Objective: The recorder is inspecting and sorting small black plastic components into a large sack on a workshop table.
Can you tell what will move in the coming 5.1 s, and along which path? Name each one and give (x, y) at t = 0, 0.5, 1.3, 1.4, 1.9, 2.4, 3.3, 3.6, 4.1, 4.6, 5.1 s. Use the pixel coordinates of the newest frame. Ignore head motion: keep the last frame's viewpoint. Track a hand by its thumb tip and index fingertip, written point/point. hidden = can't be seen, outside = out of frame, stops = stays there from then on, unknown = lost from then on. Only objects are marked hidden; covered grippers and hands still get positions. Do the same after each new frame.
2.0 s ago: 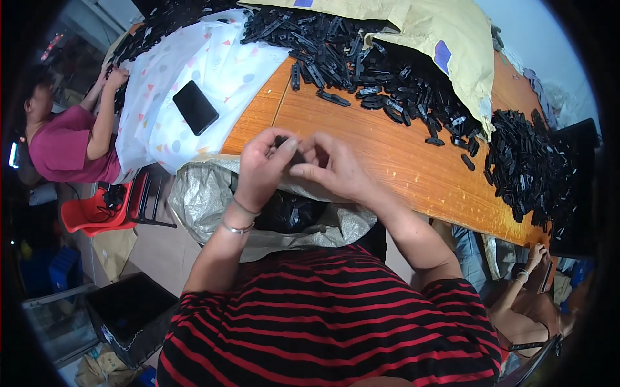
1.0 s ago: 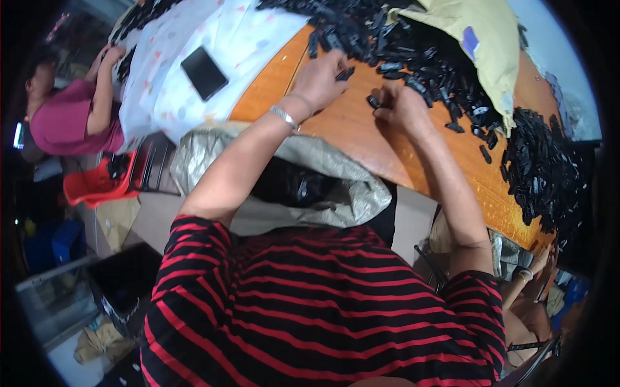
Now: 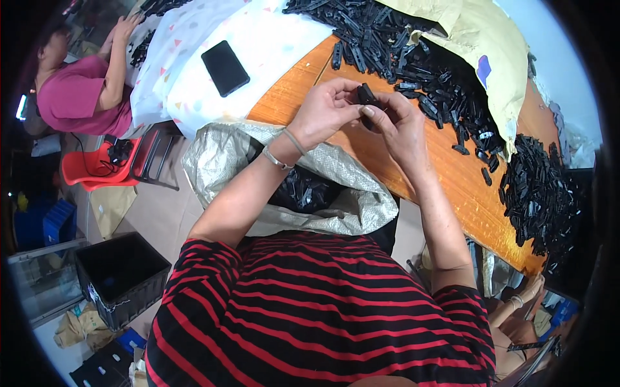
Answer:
long black plastic piece: (363, 94) (352, 88) (348, 96) (347, 97) (349, 102) (338, 113) hidden hidden hidden hidden hidden
short black plastic piece: (371, 104) (368, 95) (358, 99) (357, 100) (360, 102) (351, 116) hidden hidden hidden hidden hidden
long black plastic piece: (336, 55) (336, 55) (336, 55) (336, 55) (336, 55) (336, 55) (334, 59) (333, 60) (347, 83) (364, 88) (360, 94)
short black plastic piece: hidden hidden hidden hidden hidden hidden (387, 97) (388, 100) (388, 100) (380, 96) (368, 100)
left hand: (365, 107)/(364, 91) (357, 100)/(358, 84) (362, 110)/(351, 82) (360, 110)/(351, 84) (359, 113)/(353, 87) (348, 120)/(345, 106) (339, 61)/(329, 52) (326, 69)/(321, 60) (344, 91)/(345, 86) (367, 95)/(361, 83) (363, 107)/(364, 86)
right hand: (366, 108)/(370, 99) (367, 105)/(368, 94) (363, 110)/(367, 95) (362, 112)/(367, 95) (353, 113)/(367, 92) (332, 127)/(351, 116) (395, 112)/(397, 101) (405, 118)/(400, 107) (405, 141)/(401, 128) (380, 108)/(387, 93) (367, 106)/(375, 98)

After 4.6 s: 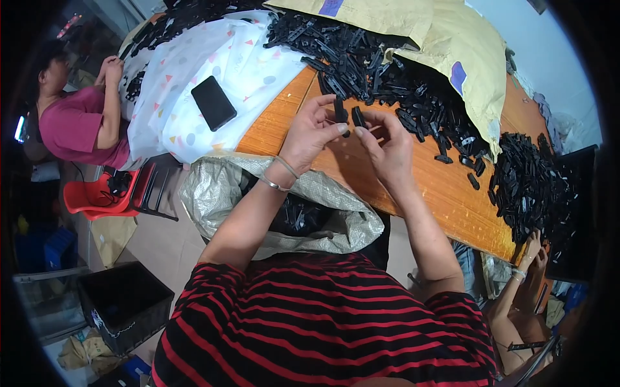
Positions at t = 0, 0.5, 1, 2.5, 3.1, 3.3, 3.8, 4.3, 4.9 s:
short black plastic piece: (358, 119) (348, 124) (346, 124) hidden hidden hidden hidden hidden hidden
short black plastic piece: hidden hidden hidden (364, 123) (379, 130) (385, 126) (364, 122) (345, 116) (342, 120)
long black plastic piece: hidden hidden hidden (327, 94) (338, 119) (338, 120) (343, 118) (329, 110) (335, 118)
left hand: (345, 120)/(339, 109) (343, 132)/(343, 111) (338, 131)/(342, 114) (318, 95)/(325, 86) (335, 112)/(335, 109) (331, 104)/(323, 102) (342, 122)/(335, 116) (336, 116)/(335, 100) (343, 127)/(343, 107)
right hand: (359, 131)/(364, 115) (346, 130)/(354, 122) (348, 132)/(355, 125) (373, 129)/(367, 117) (384, 139)/(394, 131) (385, 132)/(393, 127) (363, 130)/(368, 126) (347, 124)/(350, 115) (345, 129)/(352, 117)

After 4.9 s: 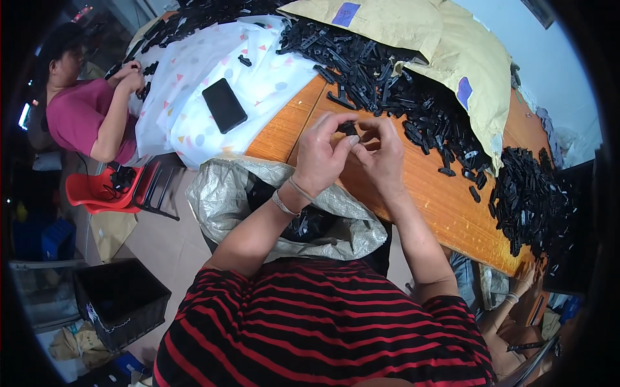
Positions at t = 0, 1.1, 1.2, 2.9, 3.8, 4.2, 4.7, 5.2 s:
long black plastic piece: (244, 60) (246, 64) (246, 65) (340, 134) (335, 145) (322, 156) hidden hidden
short black plastic piece: hidden (384, 145) (383, 144) (362, 136) (342, 148) hidden hidden hidden
short black plastic piece: hidden hidden hidden hidden hidden hidden (406, 139) (383, 149)
left hand: (353, 137)/(354, 117) (235, 73)/(243, 64) (236, 69)/(244, 60) (343, 140)/(345, 118) (343, 153)/(345, 137) (324, 161)/(324, 154) (322, 122)/(325, 113) (337, 112)/(337, 107)
right hand: (354, 138)/(361, 127) (384, 150)/(386, 138) (383, 150)/(385, 138) (359, 144)/(361, 131) (337, 157)/(353, 141) (328, 174)/(338, 166) (407, 146)/(414, 140) (377, 158)/(387, 152)

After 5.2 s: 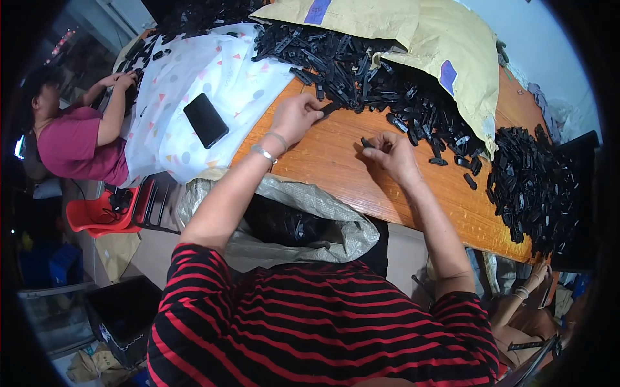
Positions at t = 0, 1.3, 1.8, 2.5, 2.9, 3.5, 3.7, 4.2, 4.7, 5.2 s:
long black plastic piece: (328, 109) (312, 143) (309, 153) hidden hidden hidden hidden hidden hidden hidden
short black plastic piece: (368, 144) (320, 146) (316, 155) hidden hidden hidden hidden hidden hidden hidden
long black plastic piece: hidden hidden hidden hidden (341, 121) (351, 122) (351, 121) (318, 125) (317, 128) (320, 140)
short black plastic piece: hidden hidden hidden hidden hidden (373, 131) (366, 122) (339, 126) (334, 130) (329, 141)
left hand: (317, 113)/(316, 108) (326, 150)/(322, 129) (320, 158)/(322, 148) (322, 98)/(328, 87) (330, 120)/(338, 109) (340, 120)/(340, 113) (341, 121)/(342, 116) (327, 133)/(328, 122) (325, 137)/(326, 121) (329, 149)/(326, 130)
right hand: (363, 155)/(373, 147) (326, 152)/(331, 141) (307, 166)/(325, 151) (361, 105)/(374, 101) (386, 125)/(387, 121) (370, 142)/(379, 129) (361, 129)/(368, 115) (339, 137)/(344, 125) (337, 138)/(340, 128) (323, 147)/(334, 129)

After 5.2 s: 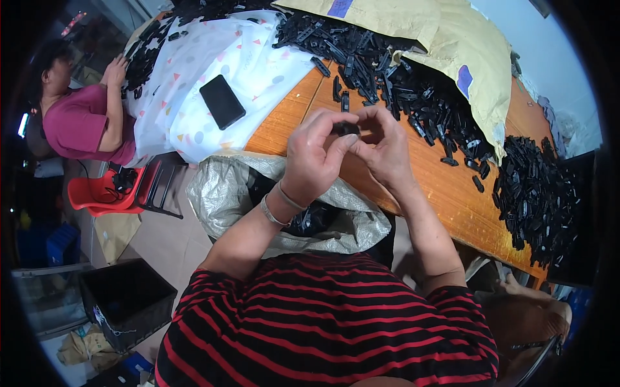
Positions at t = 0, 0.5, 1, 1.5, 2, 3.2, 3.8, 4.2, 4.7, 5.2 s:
long black plastic piece: (343, 128) (324, 135) (337, 141) (324, 136) (331, 153) (330, 153) (324, 145) (327, 157) hidden hidden
short black plastic piece: (352, 129) (332, 138) (348, 144) (338, 139) (338, 154) (338, 155) (332, 150) (339, 159) hidden hidden
long black plastic piece: (345, 101) (345, 101) (345, 101) (345, 101) (345, 101) (345, 101) (345, 101) (345, 101) (345, 101) (349, 117)
left hand: (351, 136)/(351, 118) (339, 142)/(339, 129) (345, 152)/(349, 132) (334, 145)/(336, 128) (336, 158)/(336, 152) (326, 144)/(331, 151) (328, 159)/(328, 128) (325, 165)/(329, 147) (297, 166)/(301, 159) (338, 109)/(342, 105)
right hand: (345, 135)/(356, 119) (329, 149)/(339, 135) (341, 150)/(353, 136) (338, 147)/(347, 131) (340, 165)/(350, 157) (341, 159)/(341, 154) (332, 163)/(341, 144) (331, 171)/(338, 148) (414, 135)/(418, 128) (405, 132)/(410, 122)

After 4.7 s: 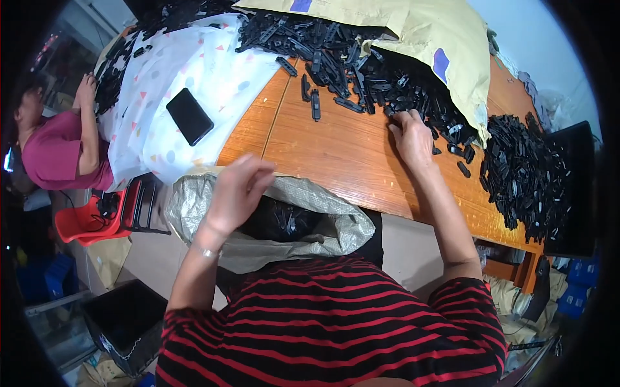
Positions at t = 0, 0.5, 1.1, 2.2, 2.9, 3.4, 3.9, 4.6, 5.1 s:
long black plastic piece: (316, 104) (318, 117) (314, 122) (316, 120) (315, 134) hidden hidden hidden hidden
short black plastic piece: hidden (379, 119) (378, 120) (332, 123) (326, 135) hidden hidden hidden hidden
long black plastic piece: (349, 104) (349, 104) (349, 104) (349, 104) (349, 104) (349, 104) (351, 108) (321, 122) (312, 130)
short black plastic piece: hidden hidden hidden hidden (377, 126) (377, 126) (377, 117) (347, 125) (332, 134)
left hand: (270, 177)/(273, 169) (307, 109)/(311, 105) (325, 129)/(315, 117) (325, 131)/(321, 112) (322, 143)/(320, 121) (282, 184)/(283, 180) (340, 108)/(345, 99) (333, 127)/(335, 112) (334, 141)/(330, 123)
right hand: (391, 125)/(395, 118) (380, 123)/(385, 112) (372, 125)/(382, 130) (337, 132)/(342, 122) (323, 146)/(331, 126) (330, 171)/(338, 163) (372, 123)/(378, 112) (347, 129)/(352, 116) (341, 136)/(343, 121)

